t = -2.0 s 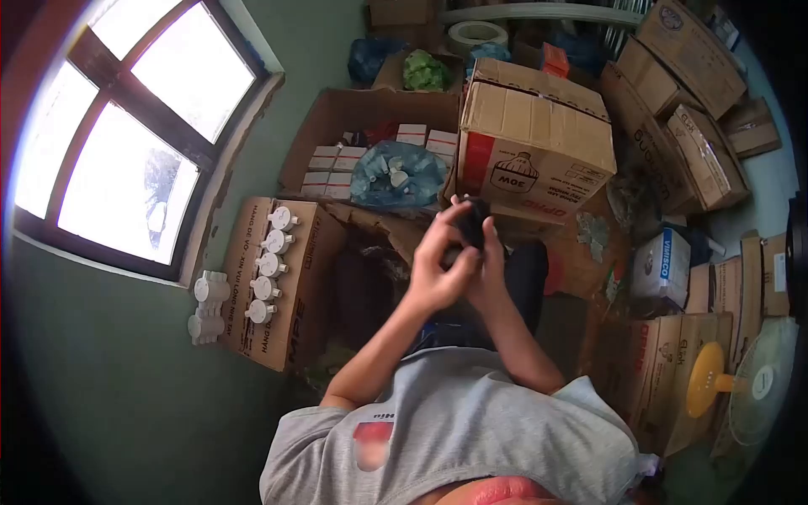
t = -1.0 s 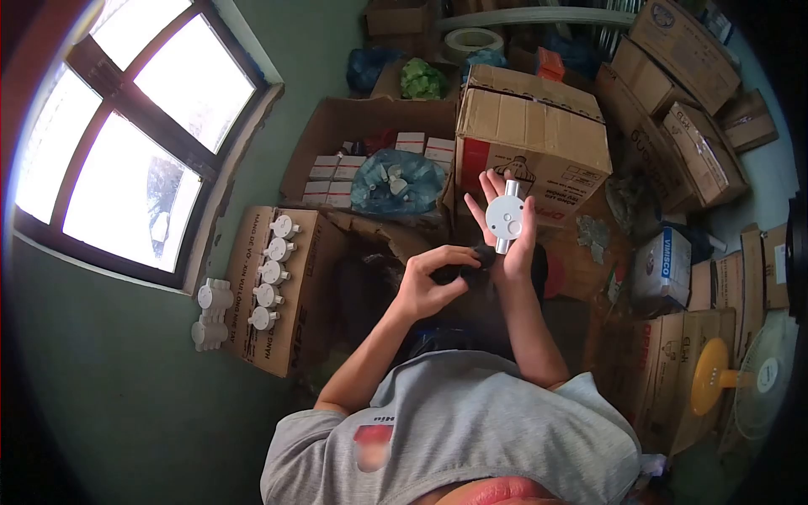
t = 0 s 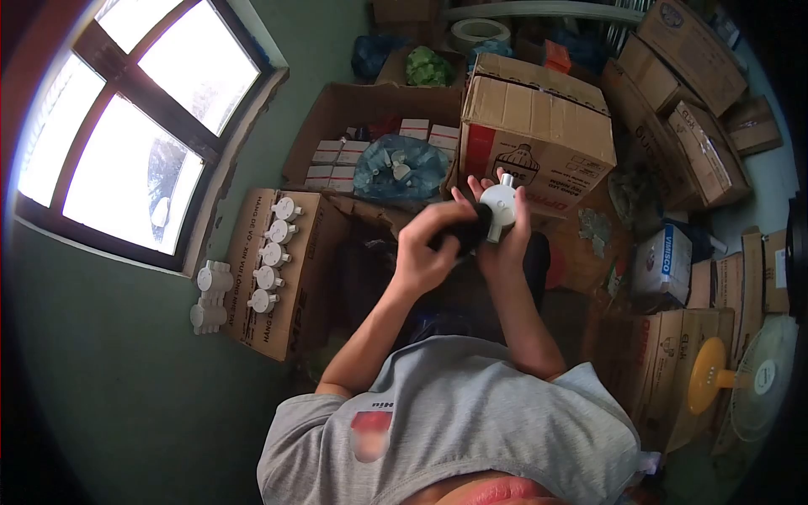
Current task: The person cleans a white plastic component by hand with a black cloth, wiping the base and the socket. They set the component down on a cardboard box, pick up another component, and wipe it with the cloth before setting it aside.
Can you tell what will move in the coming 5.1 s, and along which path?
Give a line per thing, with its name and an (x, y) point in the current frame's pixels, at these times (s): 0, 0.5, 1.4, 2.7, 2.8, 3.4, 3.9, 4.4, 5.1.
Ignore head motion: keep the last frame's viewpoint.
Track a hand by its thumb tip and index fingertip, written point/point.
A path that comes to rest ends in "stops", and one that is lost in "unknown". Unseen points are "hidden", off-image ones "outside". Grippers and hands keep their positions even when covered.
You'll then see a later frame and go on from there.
black cloth: (465, 230) (456, 243) (451, 225) (446, 255) (443, 262) (366, 311) (267, 341) (368, 292) (434, 251)
white round plastic junction box: (499, 206) (508, 201) (493, 211) (478, 234) (485, 232) (376, 273) (255, 325) stops
left hand: (446, 240)/(469, 212) (445, 230)/(459, 201) (482, 249)/(492, 234) (454, 254)/(458, 221) (449, 264)/(455, 230) (380, 301)/(377, 294) (265, 327)/(264, 336) (316, 297)/(302, 268) (216, 262)/(199, 263)
right hand: (523, 189)/(499, 169) (511, 192)/(515, 165) (502, 193)/(495, 186) (491, 205)/(489, 190) (504, 205)/(503, 193) (381, 251)/(378, 227) (397, 260)/(389, 249) (374, 269)/(362, 276) (460, 237)/(434, 239)

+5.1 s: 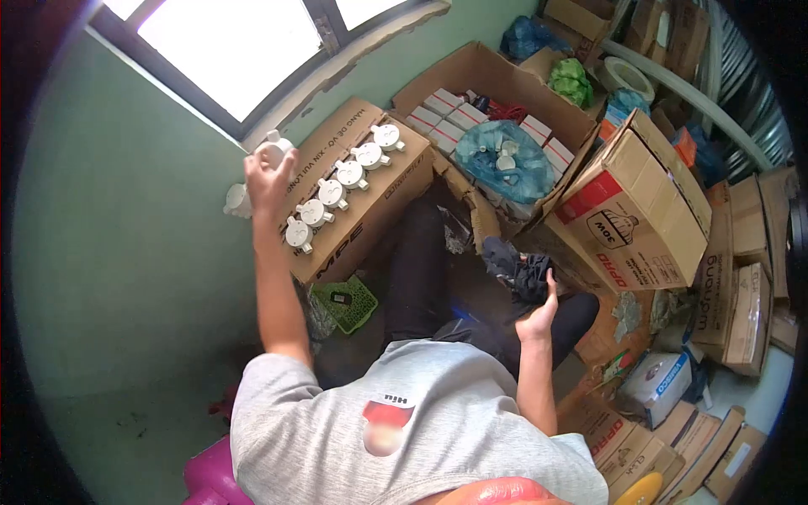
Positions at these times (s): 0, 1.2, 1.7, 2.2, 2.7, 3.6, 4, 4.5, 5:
black cloth: (520, 269) (549, 263) (554, 274) (538, 272) (549, 240) (576, 301) (541, 261) (573, 281) (584, 294)
white round plastic junction box: (274, 151) (537, 237) (543, 234) (573, 277) (542, 277) (587, 277) (563, 282) (576, 281) (579, 278)
left hand: (290, 154)/(270, 146) (529, 235)/(531, 234) (536, 205)/(552, 206) (536, 294)/(557, 251) (561, 221)/(568, 203) (565, 304)/(594, 270) (555, 267)/(555, 231) (570, 289)/(595, 266) (575, 289)/(607, 279)
right hand: (551, 271)/(527, 258) (540, 278)/(558, 251) (560, 273)/(566, 239) (600, 276)/(575, 246) (565, 273)/(542, 248) (598, 279)/(582, 242) (595, 270)/(578, 239) (607, 272)/(588, 241) (609, 271)/(587, 238)

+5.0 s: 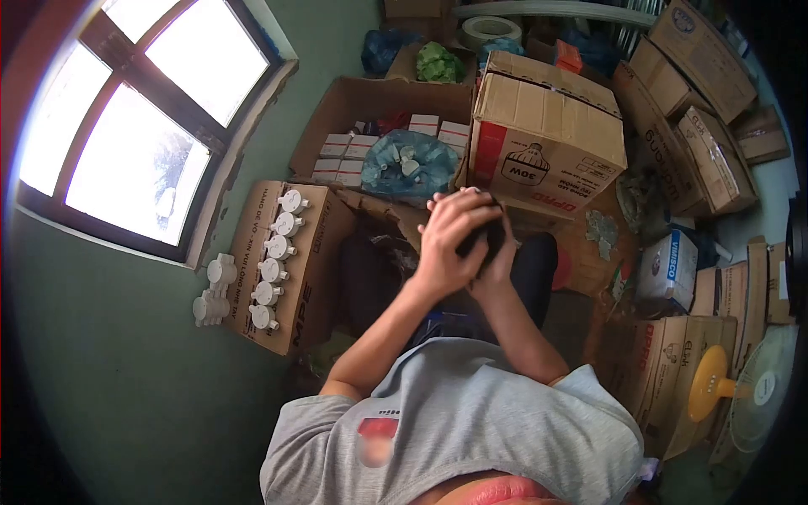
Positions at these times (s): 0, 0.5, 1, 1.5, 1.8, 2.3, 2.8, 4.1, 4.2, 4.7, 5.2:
black cloth: (484, 236) (483, 244) (489, 238) (482, 236) (447, 217) (466, 225) (468, 234) (279, 367) stops
white round plastic junction box: (482, 225) (480, 220) (478, 214) (475, 208) (492, 229) (489, 230) (461, 208) (256, 342) stops
left hand: (475, 236)/(494, 210) (477, 250)/(506, 227) (487, 266)/(513, 243) (481, 260)/(507, 228) (435, 221)/(443, 188) (466, 234)/(474, 204) (468, 242)/(479, 210) (267, 339)/(250, 347) (268, 334)/(251, 343) stops
right hand: (504, 203)/(463, 188) (511, 203)/(460, 188) (517, 201)/(480, 186) (510, 198)/(467, 183) (516, 203)/(489, 197) (513, 208)/(485, 200) (496, 207)/(459, 203) (395, 267)/(387, 265) (403, 265)/(394, 264) (397, 267)/(387, 267) (391, 270)/(381, 270)

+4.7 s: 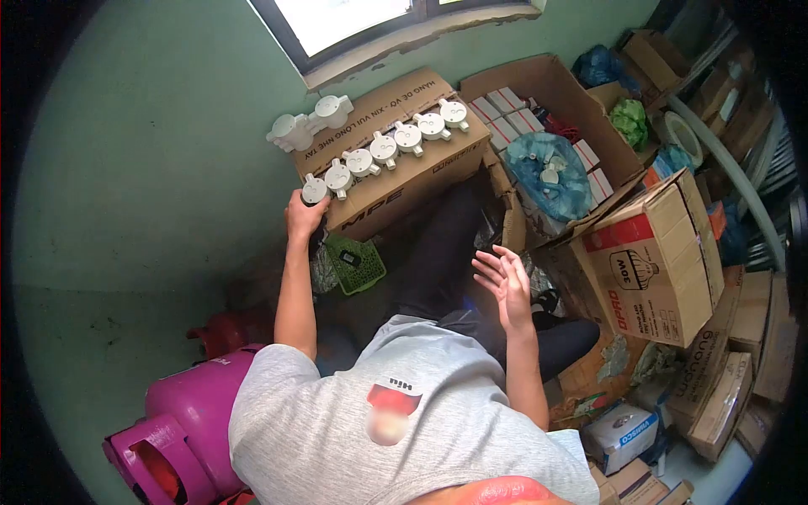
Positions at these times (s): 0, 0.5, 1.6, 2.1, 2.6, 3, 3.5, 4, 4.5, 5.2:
black cloth: (316, 227) (318, 231) (317, 206) (295, 235) (298, 214) (299, 215) (340, 159) (348, 157) (344, 158) (280, 209)
white round plastic junction box: (314, 191) (315, 190) (319, 189) (324, 190) (331, 186) (332, 184) (331, 194) stops
left hand: (328, 197)/(307, 191) (331, 197)/(310, 190) (339, 198)/(308, 191) (344, 195)/(305, 192) (339, 195)/(322, 172) (344, 189)/(322, 174) (358, 169)/(344, 138) (367, 165)/(357, 141) (363, 163)/(362, 135) (332, 174)/(308, 167)
right hand: (507, 258)/(496, 248) (501, 256)/(489, 246) (510, 260)/(498, 250) (513, 262)/(502, 253) (516, 261)/(505, 252) (516, 262)/(505, 254) (520, 264)/(508, 255) stops

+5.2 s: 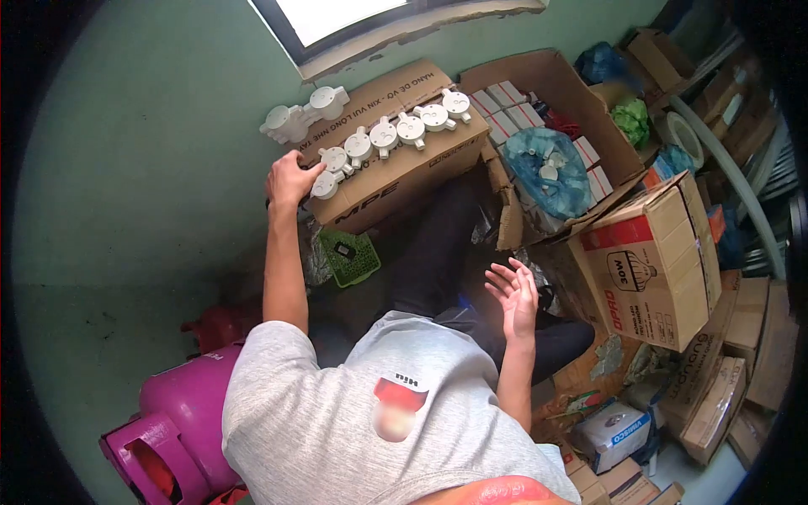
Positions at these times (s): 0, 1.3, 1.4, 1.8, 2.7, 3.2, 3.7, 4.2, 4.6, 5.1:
black cloth: (273, 202) (303, 186) (303, 185) (332, 179) (475, 293) (475, 291) (477, 291) (477, 290) (480, 291) (488, 294)
white round plastic junction box: (324, 184) (312, 174) stops
left hand: (327, 166)/(303, 158) (310, 187)/(302, 165) (310, 185)/(301, 164) (353, 180)/(341, 161) (382, 159)/(383, 118) (401, 150)/(375, 123) (425, 150)/(406, 111) (417, 152)/(408, 109) (441, 134)/(431, 94) (466, 125)/(461, 86)
right hand: (523, 269)/(511, 259) (522, 263)/(509, 254) (521, 264)/(508, 254) (513, 262)/(505, 248) (494, 276)/(486, 277) (493, 275)/(485, 276) (497, 275)/(490, 276) (499, 279)/(490, 278) (501, 277)/(492, 278) (511, 280)/(501, 278)

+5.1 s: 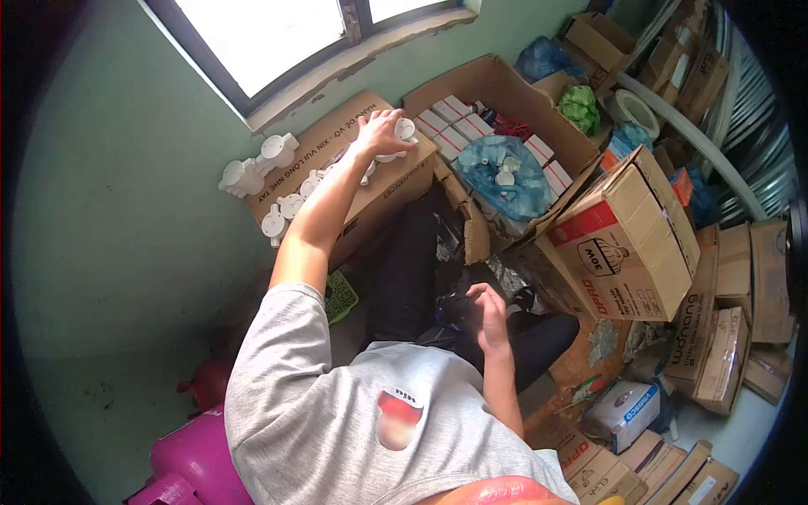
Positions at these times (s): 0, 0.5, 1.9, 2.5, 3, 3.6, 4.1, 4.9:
black cloth: (460, 312) (460, 309) (486, 294) (490, 296) (475, 288) (490, 275) (523, 301) (534, 329)
white round plastic junction box: (276, 149) (276, 149) (276, 149) (276, 149) (276, 149) (304, 142) (507, 279) (529, 278)
left hand: (411, 151)/(401, 113) (414, 147)/(397, 113) (476, 289)/(483, 265) (373, 182)/(350, 158) (311, 164)/(290, 147) (318, 151)/(306, 135) (507, 264)/(519, 267) (532, 261)/(541, 255)
right hand: (479, 294)/(470, 295) (480, 293)/(469, 293) (508, 295)/(490, 278) (507, 302)/(504, 284) (493, 295)/(486, 282) (506, 287)/(503, 267) (505, 317)/(532, 292) (537, 336)/(545, 311)

